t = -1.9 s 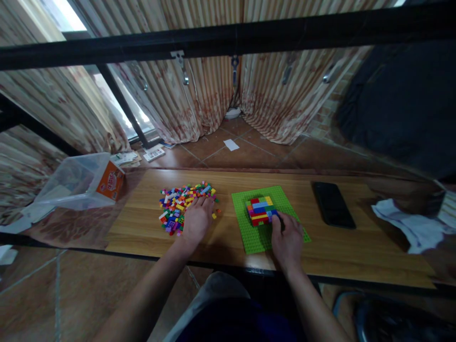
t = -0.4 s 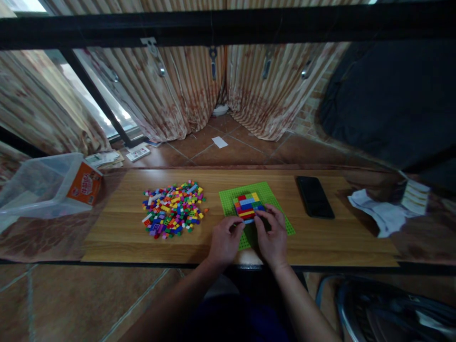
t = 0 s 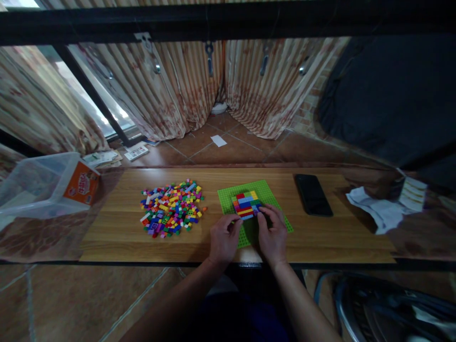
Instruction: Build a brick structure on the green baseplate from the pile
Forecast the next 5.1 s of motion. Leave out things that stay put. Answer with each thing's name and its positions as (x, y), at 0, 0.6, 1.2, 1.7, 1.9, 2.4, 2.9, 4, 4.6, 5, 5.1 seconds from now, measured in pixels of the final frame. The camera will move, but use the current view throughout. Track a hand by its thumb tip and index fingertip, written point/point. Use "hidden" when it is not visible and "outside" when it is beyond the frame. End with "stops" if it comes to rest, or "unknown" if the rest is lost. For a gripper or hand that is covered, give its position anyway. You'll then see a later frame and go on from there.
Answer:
long light blue brick: (247, 218) (247, 217) (247, 216) (246, 217) (247, 217) (249, 219) (264, 212) stops
left hand: (239, 221)/(242, 221) (242, 219)/(241, 222) (239, 216)/(240, 225) (240, 216)/(240, 225) (230, 210)/(235, 211) (231, 211)/(239, 194) (235, 224)/(243, 205) (187, 193)/(188, 187) (187, 191)/(189, 190) (190, 193)/(191, 192) (194, 192)/(196, 192)
right hand: (262, 214)/(259, 209) (261, 214)/(260, 207) (255, 212)/(261, 203) (254, 212)/(261, 203) (267, 215)/(271, 207) (257, 224)/(263, 214) (265, 213)/(268, 203) (253, 224)/(263, 210) stops

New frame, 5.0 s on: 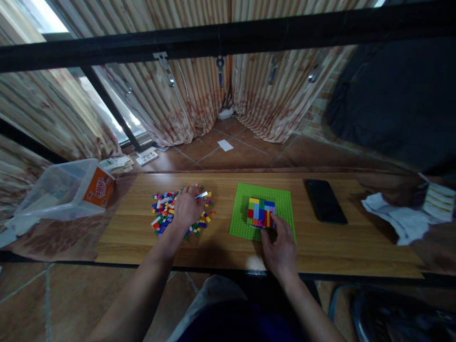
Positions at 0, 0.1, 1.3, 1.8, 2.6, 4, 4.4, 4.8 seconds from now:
light gray-blue brick: (202, 195) (204, 193) (256, 223) (255, 222) stops
left hand: (199, 197)/(200, 196) (203, 196)/(205, 196) (253, 219)/(254, 219) (253, 218)/(252, 217) (234, 226)/(239, 226) (171, 228)/(166, 219) (167, 223)/(167, 216) (166, 220)/(167, 215)
right hand: (265, 230)/(271, 214) (265, 230)/(271, 214) (265, 229)/(271, 214) (264, 231)/(262, 220) (266, 232)/(268, 217) stops

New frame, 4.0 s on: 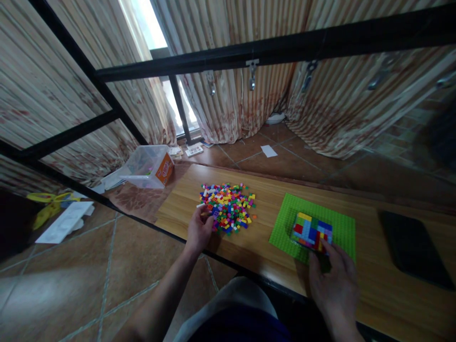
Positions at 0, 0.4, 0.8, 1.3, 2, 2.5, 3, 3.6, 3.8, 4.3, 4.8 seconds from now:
small purple brick: hidden hidden hidden (209, 204) (221, 206) (298, 240) hidden hidden hidden hidden hidden
left hand: (214, 216)/(210, 207) (210, 210)/(210, 204) (209, 208)/(210, 204) (209, 206)/(210, 203) (224, 211)/(224, 208) (298, 252)/(299, 233) (297, 257)/(299, 232) (298, 260)/(299, 233) (293, 256)/(295, 234) (235, 231)/(239, 224) (214, 227)/(216, 220)
right hand: (313, 253)/(322, 240) (313, 252)/(322, 240) (313, 253)/(322, 240) (314, 252)/(322, 239) (315, 252)/(322, 238) (314, 251)/(320, 235) (302, 247)/(307, 230) (303, 247)/(307, 231) (307, 249)/(315, 233) (307, 250)/(318, 235) (306, 250)/(319, 236)

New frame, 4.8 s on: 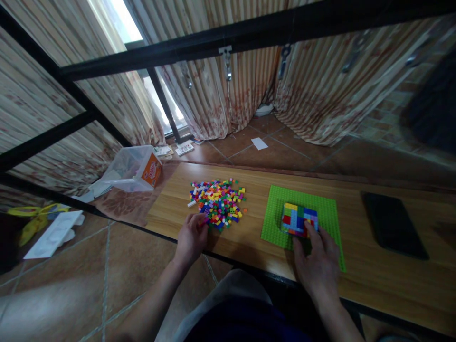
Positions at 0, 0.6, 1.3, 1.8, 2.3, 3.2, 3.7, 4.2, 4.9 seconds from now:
small green brick: hidden hidden hidden hidden hidden (213, 224) (226, 226) (272, 252) (302, 238)
left hand: (205, 225)/(207, 218) (206, 220)/(205, 212) (200, 216)/(198, 207) (209, 228)/(207, 216) (205, 224)/(204, 216) (211, 224)/(213, 221) (229, 231)/(227, 228) (275, 252)/(276, 253) (278, 240)/(279, 243)
right hand: (296, 238)/(307, 223) (295, 238)/(307, 223) (295, 238)/(307, 223) (296, 238)/(307, 223) (296, 238)/(306, 223) (296, 238)/(307, 222) (303, 240)/(309, 225) (276, 255)/(267, 243) (306, 241)/(305, 235)

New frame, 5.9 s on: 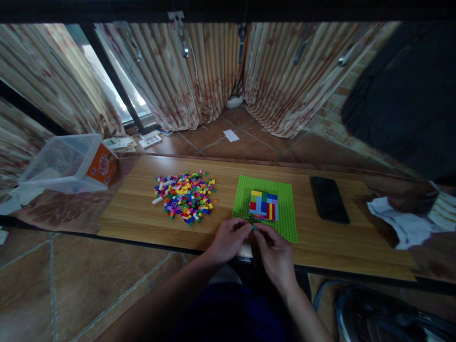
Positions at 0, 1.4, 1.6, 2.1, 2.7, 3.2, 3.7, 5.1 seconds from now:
small green brick: (254, 228) (251, 215) (251, 216) hidden hidden hidden hidden hidden
small dark green brick: hidden hidden hidden hidden (194, 222) (215, 227) (241, 232) (254, 215)
left hand: (252, 226)/(252, 234) (254, 229)/(255, 213) (252, 227)/(253, 213) (202, 239)/(206, 228) (181, 224)/(182, 213) (212, 229)/(215, 227) (242, 229)/(240, 235) (253, 237)/(251, 212)
right hand: (256, 231)/(252, 226) (255, 223)/(251, 214) (257, 222)/(253, 213) (232, 236)/(227, 230) (199, 223)/(201, 221) (216, 231)/(209, 228) (243, 237)/(240, 231) (259, 217)/(256, 215)

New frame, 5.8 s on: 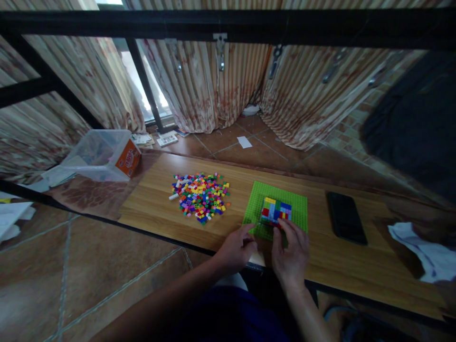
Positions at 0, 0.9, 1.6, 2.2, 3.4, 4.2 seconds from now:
small blue brick: (204, 220) (201, 221) (272, 225) (270, 219) (271, 221) hidden
left hand: (257, 246)/(257, 226) (219, 276)/(231, 272) (242, 243)/(247, 242) (246, 234)/(252, 235) (246, 235)/(252, 238) (210, 227)/(215, 224)
right hand: (277, 230)/(276, 219) (202, 225)/(206, 226) (275, 232)/(269, 225) (273, 224)/(268, 217) (274, 226)/(269, 223) (276, 229)/(273, 222)

